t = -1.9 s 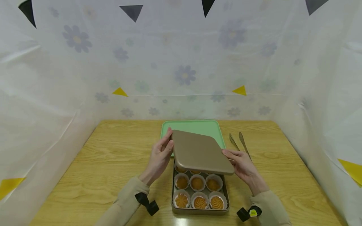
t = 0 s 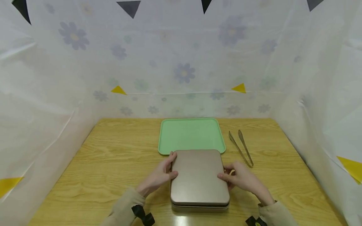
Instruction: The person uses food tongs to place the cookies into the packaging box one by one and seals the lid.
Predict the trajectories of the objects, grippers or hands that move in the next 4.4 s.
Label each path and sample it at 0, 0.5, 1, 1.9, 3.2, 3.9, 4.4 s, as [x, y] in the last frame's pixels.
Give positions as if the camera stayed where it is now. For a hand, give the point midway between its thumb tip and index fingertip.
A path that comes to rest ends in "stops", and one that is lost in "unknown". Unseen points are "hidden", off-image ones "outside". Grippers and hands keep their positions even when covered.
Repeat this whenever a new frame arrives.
left hand: [178, 162] [178, 164] [178, 165] [180, 167] [181, 181] stops
right hand: [219, 177] [219, 179] [220, 181] [223, 188] stops

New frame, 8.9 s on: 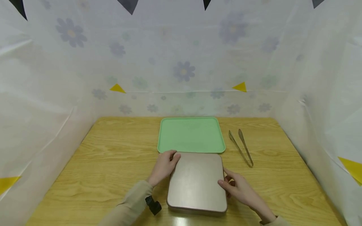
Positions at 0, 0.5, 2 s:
left hand: [180, 158] [182, 154] [183, 170]

